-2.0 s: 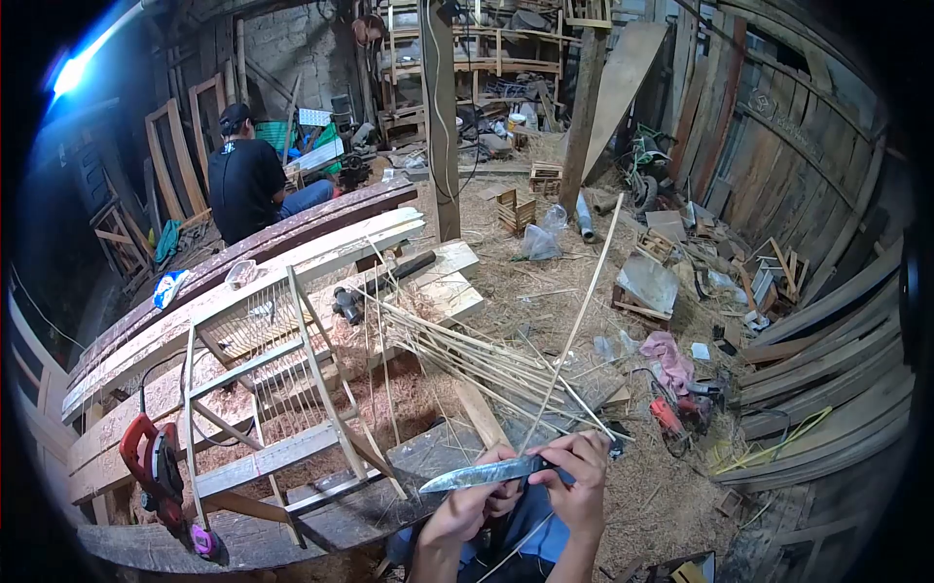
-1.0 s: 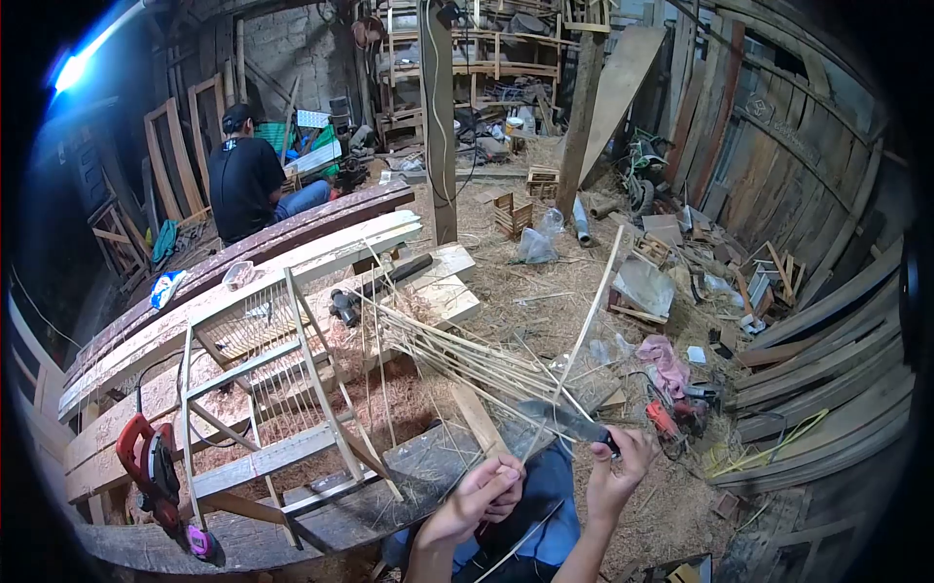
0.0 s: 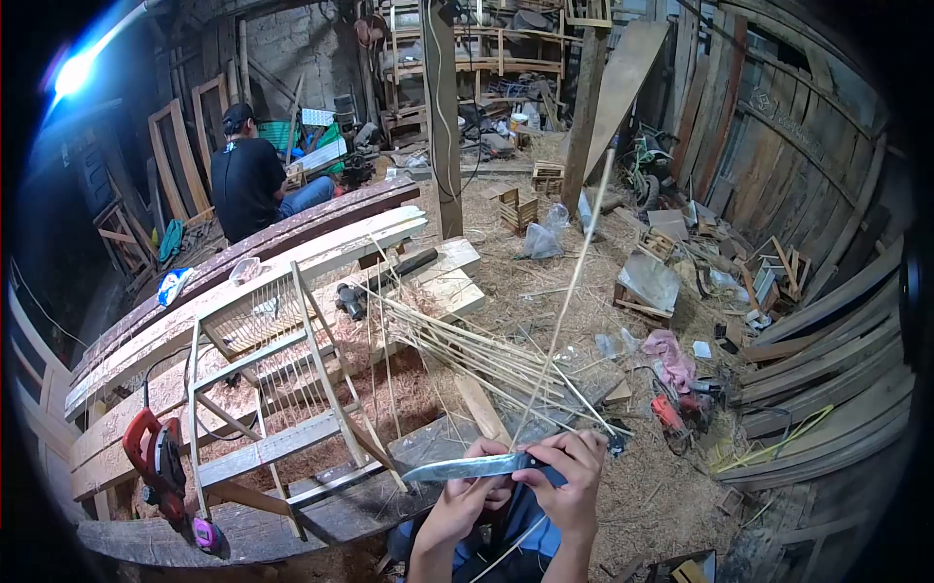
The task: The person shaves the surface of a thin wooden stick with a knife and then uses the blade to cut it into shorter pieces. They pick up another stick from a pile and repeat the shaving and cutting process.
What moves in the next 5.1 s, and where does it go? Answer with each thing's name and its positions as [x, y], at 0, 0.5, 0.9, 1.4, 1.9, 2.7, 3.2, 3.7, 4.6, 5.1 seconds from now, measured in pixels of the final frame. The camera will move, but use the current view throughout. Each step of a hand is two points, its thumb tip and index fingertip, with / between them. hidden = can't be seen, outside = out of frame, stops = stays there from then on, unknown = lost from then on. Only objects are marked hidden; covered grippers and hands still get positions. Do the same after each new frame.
knife with dark handle: [489, 465] [503, 479] [606, 424] [517, 465] [499, 477] [571, 442] [540, 452] [524, 470] [538, 446] [521, 451]
thin wooden stick: [563, 313] [610, 323] [612, 356] [532, 310] [584, 306] [612, 340] [546, 339] [618, 332] [553, 370] [531, 352]
left hand: [501, 460]/[501, 455] [513, 482]/[516, 470] [502, 492]/[508, 491] [503, 461]/[502, 455] [512, 471]/[515, 461] [524, 478]/[531, 478] [511, 461]/[525, 450] [521, 477]/[533, 455] [507, 455]/[515, 446] [498, 463]/[506, 460]
right hand: [507, 473]/[528, 449] [526, 481]/[542, 456] [630, 433]/[627, 426] [532, 471]/[547, 449] [519, 479]/[535, 454] [587, 450]/[603, 433] [555, 462]/[578, 438] [542, 473]/[560, 446] [555, 453]/[576, 436] [541, 460]/[563, 440]

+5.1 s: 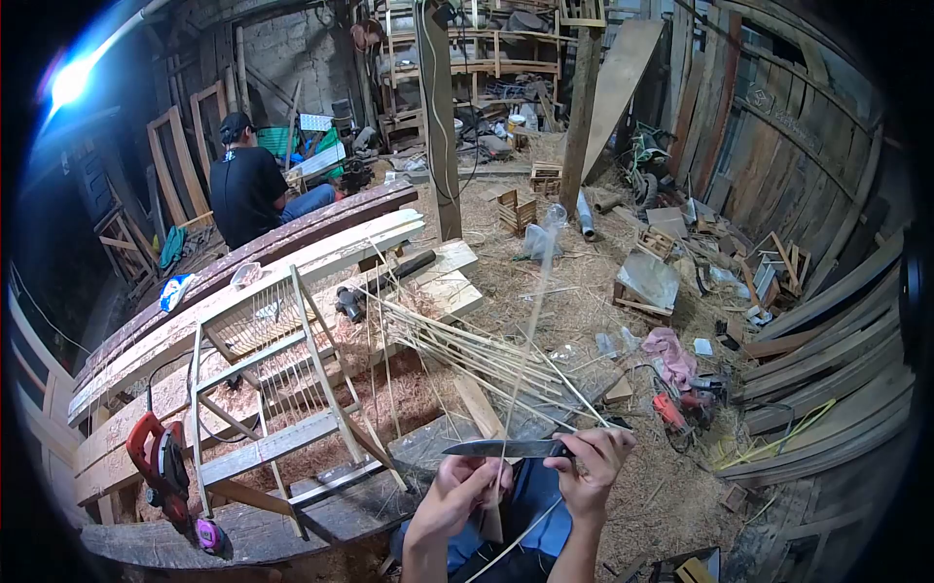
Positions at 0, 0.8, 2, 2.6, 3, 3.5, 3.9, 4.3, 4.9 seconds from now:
knife with dark handle: [517, 447] [506, 453] [574, 416] [555, 418] [535, 435] [495, 468] [548, 442] [526, 444] [497, 457]
thin wooden stick: [525, 350] [548, 357] [553, 373] [526, 370] [543, 360] [573, 370] [563, 373] [518, 354] [561, 369]
left hand: [494, 459]/[502, 457] [500, 455]/[510, 461] [520, 459]/[532, 465] [501, 448]/[514, 451] [506, 449]/[513, 455] [507, 470]/[516, 459] [508, 465]/[514, 470] [492, 443]/[501, 439] [510, 452]/[515, 448]
right hand: [537, 457]/[558, 436] [531, 457]/[545, 438] [597, 429]/[606, 420] [577, 431]/[586, 420] [553, 441]/[561, 430] [518, 467]/[531, 449] [570, 441]/[577, 429] [547, 446]/[558, 434] [512, 456]/[524, 447]

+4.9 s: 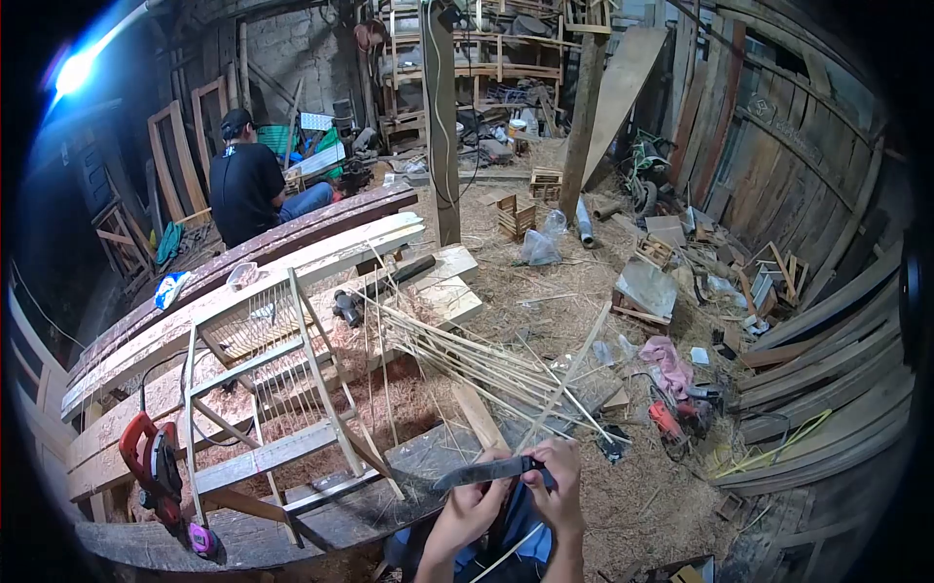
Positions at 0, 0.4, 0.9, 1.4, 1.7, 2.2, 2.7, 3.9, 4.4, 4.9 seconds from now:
knife with dark handle: [499, 469] [513, 472] [526, 458] [519, 459] [583, 439] [514, 465] [576, 426] [583, 420] [572, 438] [588, 427]
thin wooden stick: [565, 382] [573, 394] [525, 370] [556, 386] [499, 375] [570, 390] [562, 403] [551, 431] [516, 436] [535, 432]
left hand: [512, 465]/[516, 461] [512, 476]/[519, 475] [489, 451]/[498, 447] [505, 472]/[504, 472] [466, 450]/[473, 454] [509, 473]/[514, 474] [512, 468]/[516, 470] [508, 475]/[510, 455] [502, 462]/[504, 453] [510, 466]/[511, 460]
right hand: [514, 469]/[525, 459] [527, 472]/[541, 455] [543, 456]/[553, 444] [536, 457]/[545, 445] [593, 443]/[596, 439] [530, 466]/[546, 448] [588, 439]/[601, 433] [591, 438]/[600, 430] [567, 437]/[581, 425] [581, 433]/[592, 425]

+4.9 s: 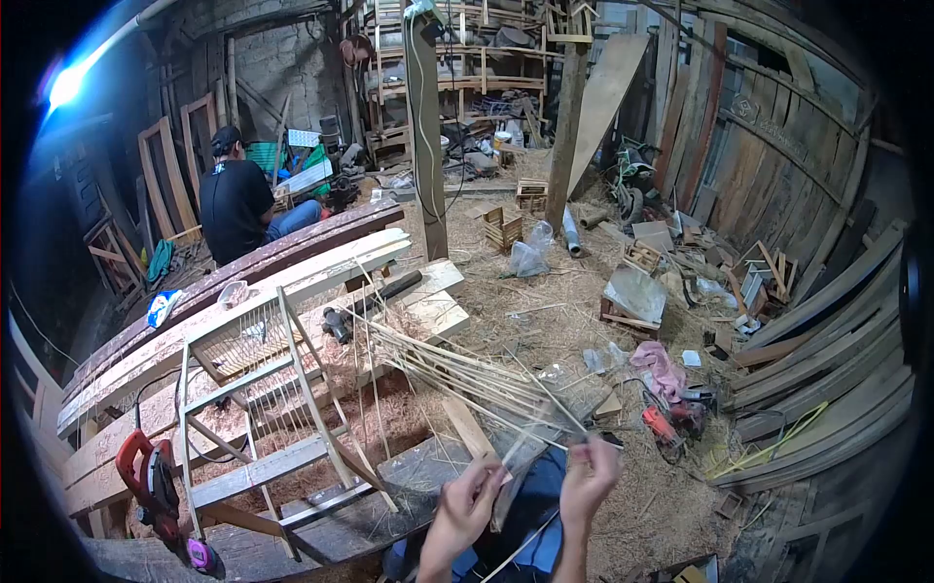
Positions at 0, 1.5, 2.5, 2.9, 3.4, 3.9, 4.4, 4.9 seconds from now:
knife with dark handle: [576, 434] [621, 429] [550, 442] [489, 470] [476, 477] [490, 477] [487, 479] [497, 486]
thin wooden stick: [522, 442] [598, 443] [569, 406] [573, 363] [553, 356] [554, 403] [594, 363] [635, 350]
right hand: [569, 441]/[581, 433] [582, 440]/[570, 444] [527, 458]/[523, 453] [508, 478]/[512, 459] [493, 487]/[508, 462] [504, 486]/[517, 461] [503, 487]/[516, 461] [510, 490]/[526, 463]

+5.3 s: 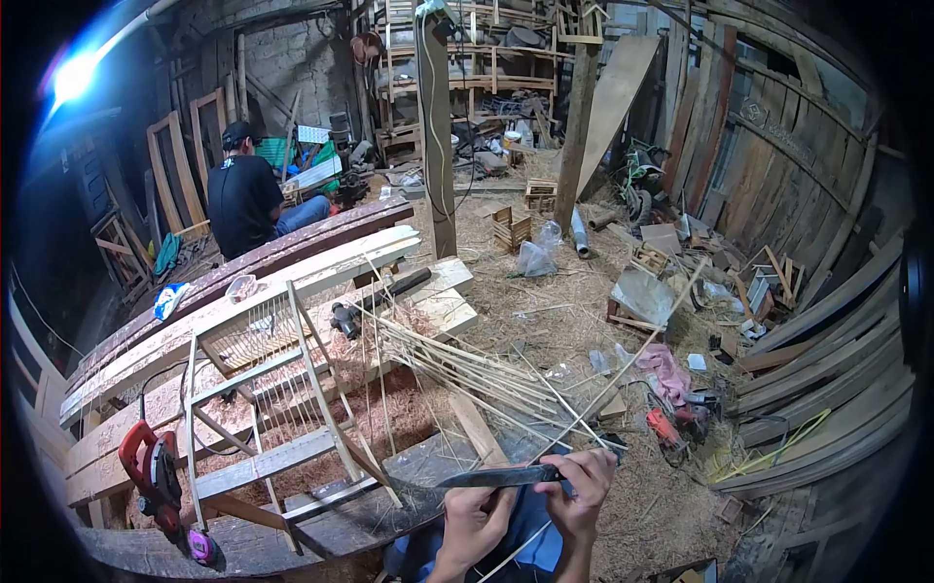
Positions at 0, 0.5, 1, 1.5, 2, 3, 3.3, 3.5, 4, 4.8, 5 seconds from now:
knife with dark handle: [511, 477] [607, 436] [562, 443] [540, 448] [534, 447] [550, 432] [514, 456] [508, 453] [552, 437] [545, 437] [553, 429]
thin wooden stick: [630, 364] [560, 429] [537, 367] [494, 369] [493, 359] [552, 401] [506, 403] [528, 394] [552, 426] [545, 423] [535, 437]
left hand: [514, 483]/[521, 463] [508, 476]/[514, 463] [492, 472]/[499, 450] [483, 470]/[484, 438] [471, 470]/[470, 436] [487, 492]/[497, 467] [491, 470]/[499, 456] [489, 470]/[496, 462] [500, 485]/[503, 472] stops
right hand: [525, 482]/[544, 458] [612, 448]/[628, 439] [570, 455]/[589, 441] [550, 458]/[571, 444] [543, 457]/[560, 445] [561, 447]/[581, 432] [525, 464]/[541, 446] [520, 463]/[536, 445] [561, 449]/[581, 434] [553, 449]/[567, 434] [560, 444]/[580, 431]

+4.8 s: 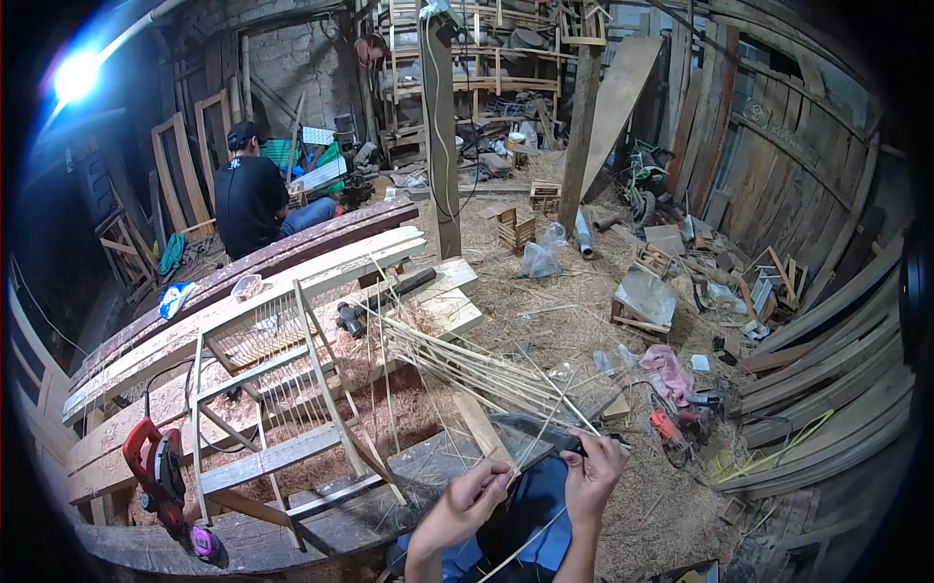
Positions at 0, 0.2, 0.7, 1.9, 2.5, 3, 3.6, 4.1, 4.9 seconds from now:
knife with dark handle: [549, 434] [556, 426] [519, 430] [546, 429] [605, 415] [554, 419] [546, 427] [498, 471] [570, 447]
thin wooden stick: [549, 420] [539, 433] [511, 429] [524, 472] [546, 449] [540, 437] [565, 370] [562, 348] [583, 371]
left hand: [505, 475]/[508, 472] [505, 477]/[506, 472] [494, 461]/[499, 463] [513, 469]/[517, 465] [493, 483]/[493, 485] [500, 469]/[504, 468] [500, 465]/[505, 461] [496, 469]/[502, 461] [492, 477]/[495, 480]
right hand: [556, 446]/[570, 431] [563, 441]/[583, 428] [536, 447]/[547, 431] [527, 448]/[527, 457] [560, 436]/[562, 441] [520, 452]/[519, 454] [537, 452]/[534, 440] [510, 478]/[522, 459] [575, 457]/[594, 447]

